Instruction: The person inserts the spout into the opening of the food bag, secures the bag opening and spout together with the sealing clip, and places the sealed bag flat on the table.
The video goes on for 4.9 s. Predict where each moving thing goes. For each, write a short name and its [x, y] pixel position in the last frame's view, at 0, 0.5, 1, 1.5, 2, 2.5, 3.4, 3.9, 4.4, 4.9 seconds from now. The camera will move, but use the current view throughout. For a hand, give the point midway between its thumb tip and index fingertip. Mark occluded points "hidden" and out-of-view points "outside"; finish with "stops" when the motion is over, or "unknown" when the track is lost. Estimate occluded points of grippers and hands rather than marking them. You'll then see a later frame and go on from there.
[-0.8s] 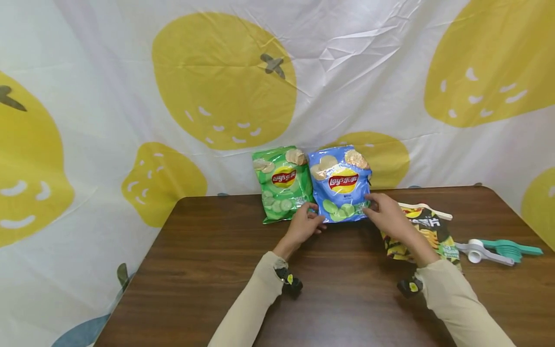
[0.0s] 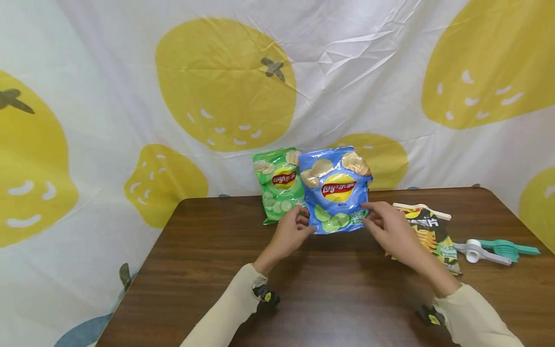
blue Lay's chip bag: [336, 191] [330, 225] [322, 256] stops
gray sealing clip: [482, 253] [482, 253] [482, 253] [482, 253] [482, 253] [472, 251] [482, 231] [404, 240] [331, 282] [332, 292]
white plastic spout: [472, 254] [472, 254] [472, 254] [472, 254] [472, 254] [472, 255] [483, 235] [409, 234] [339, 272] [342, 286]
left hand: [315, 219] [305, 254] [299, 285] [297, 280] [296, 274] [297, 272] [293, 260] [308, 255] [319, 268] [320, 280]
right hand: [360, 211] [356, 246] [350, 275] [369, 268] [458, 233] [467, 247] [490, 231] [415, 234] [354, 271] [335, 280]

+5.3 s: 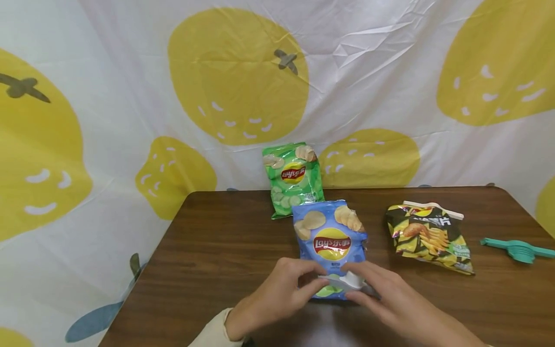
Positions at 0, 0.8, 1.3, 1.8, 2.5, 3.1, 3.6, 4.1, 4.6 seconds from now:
gray sealing clip: [343, 283] [335, 301] [335, 315] stops
white plastic spout: [352, 280] [347, 297] [343, 307] [354, 280] [364, 214] [368, 211] [365, 213] [362, 216] [359, 214]
left hand: [328, 276] [323, 285] [319, 314] [319, 314] [326, 207] stops
right hand: [343, 276] [341, 290] [338, 301] [351, 273] [364, 207] [367, 205] [365, 208] [360, 213] [355, 211]

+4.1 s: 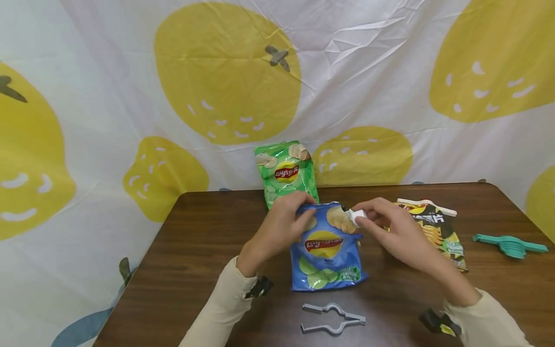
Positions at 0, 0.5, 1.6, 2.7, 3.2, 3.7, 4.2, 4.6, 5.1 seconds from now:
blue Lay's chip bag: [326, 247] [327, 249] [325, 246] [334, 256] [328, 260] [329, 262] [323, 260] stops
white plastic spout: [356, 217] [354, 215] [352, 215] [348, 214] [344, 222] [343, 226] [335, 223] stops
left hand: [317, 207] [317, 207] [314, 202] [338, 215] [341, 223] [341, 222] [332, 220] stops
right hand: [354, 213] [350, 212] [346, 210] [340, 209] [340, 208] [337, 209] [347, 252] [344, 322] [343, 326]

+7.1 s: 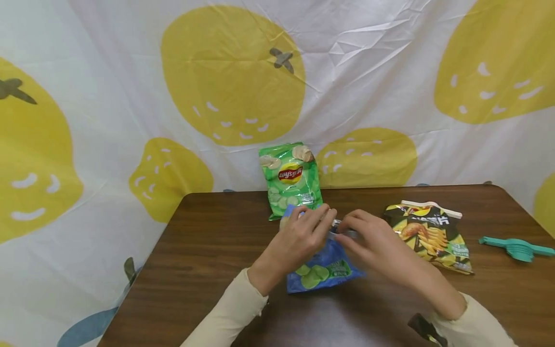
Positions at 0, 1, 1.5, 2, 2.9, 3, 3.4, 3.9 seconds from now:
blue Lay's chip bag: [323, 255] [320, 249] [321, 251] [323, 256] [318, 264] [318, 266] [315, 272] [313, 273]
gray sealing clip: [338, 230] [333, 221] [333, 223] [338, 230] [332, 234] stops
white plastic spout: [335, 224] [326, 213] [328, 215] [327, 216] hidden hidden hidden hidden
left hand: [331, 217] [323, 209] [326, 213] [329, 219] [331, 226] [332, 227] [335, 232] [337, 227]

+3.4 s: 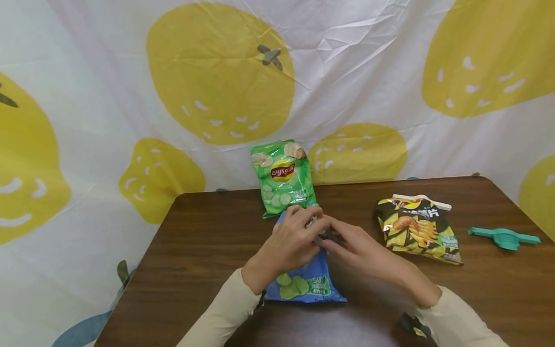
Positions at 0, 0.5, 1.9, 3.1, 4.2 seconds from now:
gray sealing clip: [323, 233] [326, 234] [324, 215] [323, 218] [317, 219]
left hand: [327, 228] [329, 223] [307, 215] [311, 209] [316, 211]
right hand: [319, 229] [323, 226] [324, 215] [323, 218] [328, 218]

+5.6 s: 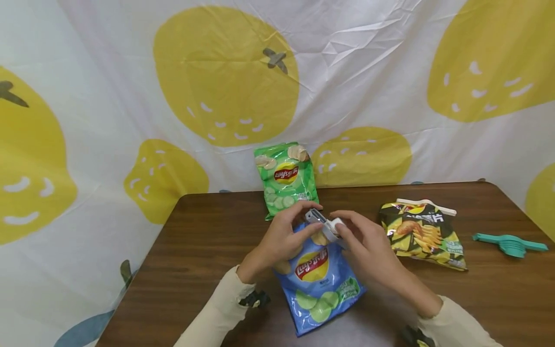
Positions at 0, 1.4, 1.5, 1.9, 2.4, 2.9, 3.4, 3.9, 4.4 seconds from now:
blue Lay's chip bag: [317, 273] [316, 275] [316, 274] [317, 271] [317, 281] [321, 292] [322, 291] [328, 280] [330, 259]
gray sealing clip: [323, 224] [326, 226] [326, 225] [326, 225] [325, 234] [325, 241] [329, 242] [342, 234] [352, 219]
white plastic spout: [335, 227] [337, 229] [336, 229] [338, 229] [337, 238] [336, 244] [341, 243] [354, 238] [364, 224]
left hand: [322, 214] [312, 228] [314, 226] [316, 220] [322, 231] [319, 238] [320, 236] [295, 226] [310, 247]
right hand: [334, 218] [329, 225] [328, 224] [329, 226] [325, 234] [323, 241] [327, 241] [342, 238] [351, 224]

